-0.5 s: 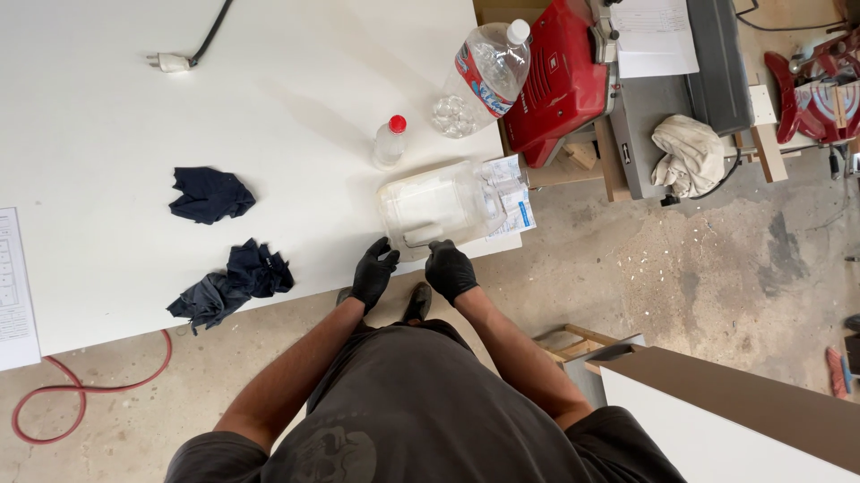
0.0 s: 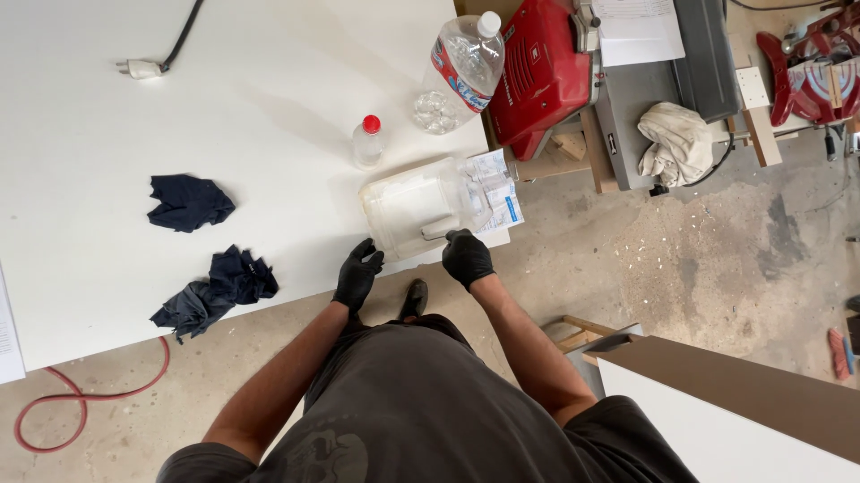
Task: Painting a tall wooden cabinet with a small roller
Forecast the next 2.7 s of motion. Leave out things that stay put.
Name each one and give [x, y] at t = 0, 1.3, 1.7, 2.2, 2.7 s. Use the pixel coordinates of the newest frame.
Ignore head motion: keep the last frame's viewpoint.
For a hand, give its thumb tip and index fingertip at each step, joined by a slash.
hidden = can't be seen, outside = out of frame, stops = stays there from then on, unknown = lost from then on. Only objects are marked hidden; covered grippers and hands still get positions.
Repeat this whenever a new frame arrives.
small white paint roller: [441, 229] [608, 256] outside outside outside
left hand: [383, 251]/[370, 241] [476, 264]/[486, 250] [690, 322]/[706, 321] outside outside
right hand: [445, 242]/[442, 237] [604, 308]/[600, 291] outside outside outside

